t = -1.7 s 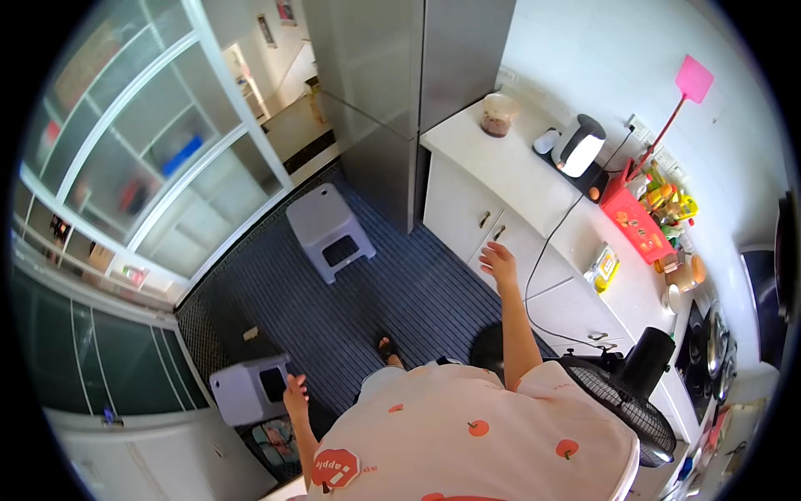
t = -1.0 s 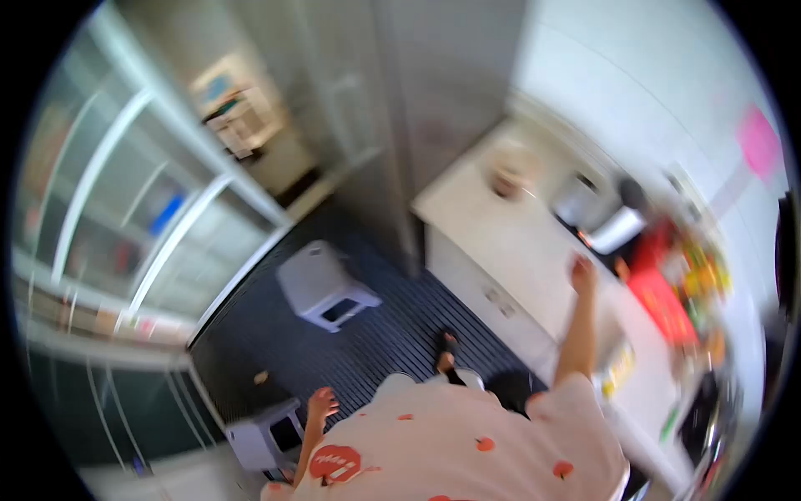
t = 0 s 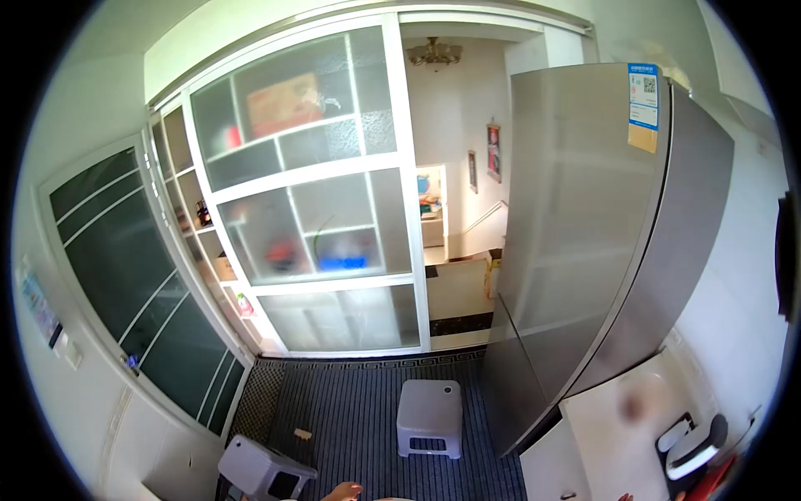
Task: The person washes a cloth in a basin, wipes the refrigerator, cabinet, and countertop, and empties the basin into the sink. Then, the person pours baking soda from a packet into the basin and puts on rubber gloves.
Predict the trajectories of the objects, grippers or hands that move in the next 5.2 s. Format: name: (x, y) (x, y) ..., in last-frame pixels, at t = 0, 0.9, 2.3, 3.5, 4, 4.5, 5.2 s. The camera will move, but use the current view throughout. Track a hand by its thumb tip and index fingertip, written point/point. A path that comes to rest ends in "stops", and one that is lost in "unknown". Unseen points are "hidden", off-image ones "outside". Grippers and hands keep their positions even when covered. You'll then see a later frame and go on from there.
left hand: (354, 486)/(360, 488) (329, 492)/(333, 490) outside outside outside outside unknown

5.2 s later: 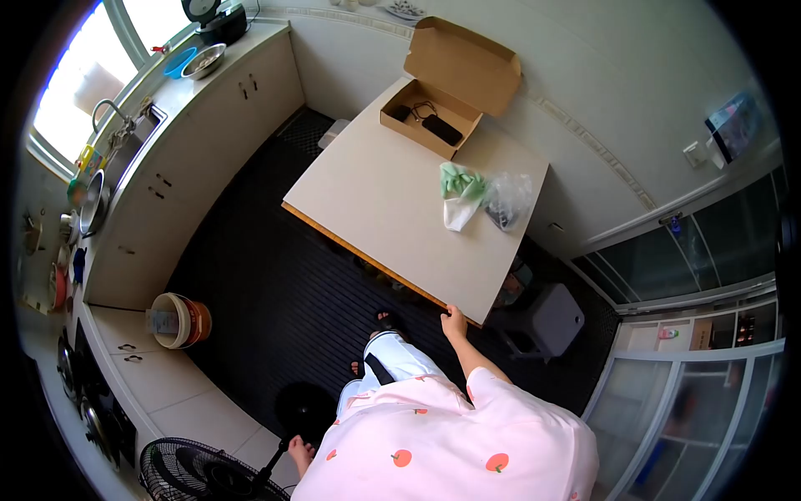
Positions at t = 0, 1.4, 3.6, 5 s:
green and white rubber glove: (461, 198) (443, 181) (124, 161) (121, 160)
left hand: (299, 435)/(300, 434) (303, 344)/(302, 346) (114, 157)/(117, 160) (118, 165)/(119, 167)
right hand: (442, 314)/(449, 307) (427, 182)/(434, 181) (120, 158)/(121, 161) (109, 147)/(106, 151)

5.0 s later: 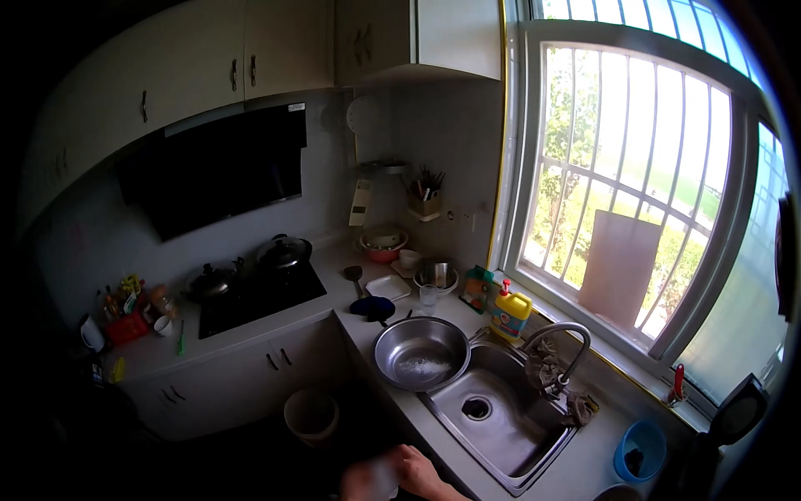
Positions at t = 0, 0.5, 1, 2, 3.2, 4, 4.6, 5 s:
green and white rubber glove: (383, 478) (330, 483) (309, 485) (304, 458) (339, 439) (604, 449) (468, 461) (343, 466)
green and white rubber glove: hidden hidden hidden outside (372, 483) outside stops
left hand: (374, 472)/(374, 471) (325, 480)/(324, 479) (295, 478)/(296, 477) (315, 476)/(315, 474) (339, 442)/(347, 442) (571, 476)/(581, 466) (464, 486)/(465, 482) (350, 482)/(351, 480)
right hand: (390, 470)/(384, 462) (331, 475)/(337, 479) (313, 483)/(311, 482) (323, 461)/(315, 458) (379, 448)/(381, 443) (608, 451)/(611, 442) (483, 455)/(482, 456) (356, 481)/(360, 479)

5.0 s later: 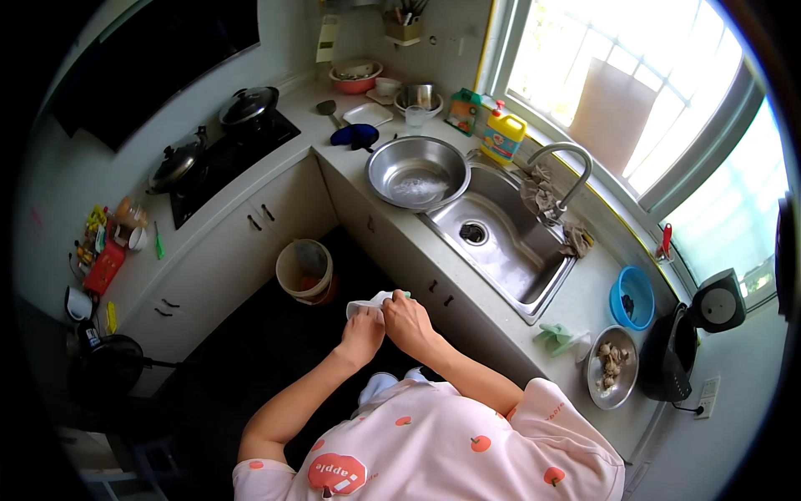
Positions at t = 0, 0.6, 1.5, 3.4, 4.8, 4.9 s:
green and white rubber glove: (370, 304) (331, 352) (313, 307) (270, 339) (303, 353) (301, 360)
left hand: (381, 322)/(381, 321) (340, 340)/(347, 340) (318, 282)/(331, 267) (261, 312)/(259, 300) (309, 324)/(309, 312) (297, 327)/(300, 315)
right hand: (389, 318)/(392, 315) (348, 354)/(343, 349) (319, 351)/(322, 344) (300, 388)/(307, 391) (294, 381)/(298, 379) (298, 385)/(301, 385)

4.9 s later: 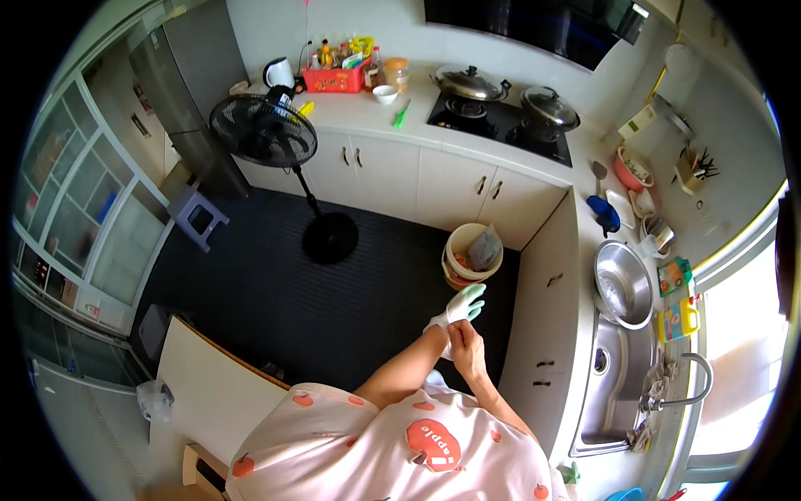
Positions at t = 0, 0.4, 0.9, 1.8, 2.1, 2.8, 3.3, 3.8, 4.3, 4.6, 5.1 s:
green and white rubber glove: (458, 312) (453, 289) (490, 307) (543, 425) (538, 438) (380, 374) (300, 321) (277, 262) (244, 246) (213, 236) (198, 239)
green and white rubber glove: (571, 475) (571, 475) (571, 475) (572, 478) (584, 440) (402, 330) (342, 295) (309, 246) (260, 232) (240, 227) (224, 226)
left hand: (473, 289)/(480, 284) (461, 260)/(472, 254) (491, 269)/(500, 263) (568, 430)/(568, 427) (564, 443)/(565, 437) (390, 344)/(396, 333) (316, 291)/(308, 284) (296, 233)/(299, 236) (250, 224)/(251, 225) (222, 216)/(224, 219) (209, 220)/(211, 221)
right hand: (453, 328)/(452, 329) (445, 329)/(443, 333) (463, 352)/(464, 350) (580, 489)/(581, 489) (591, 444)/(587, 452) (421, 331)/(423, 315) (341, 276)/(345, 275) (289, 232)/(295, 236) (259, 225)/(258, 224) (245, 237)/(242, 243) (229, 229)/(228, 231)

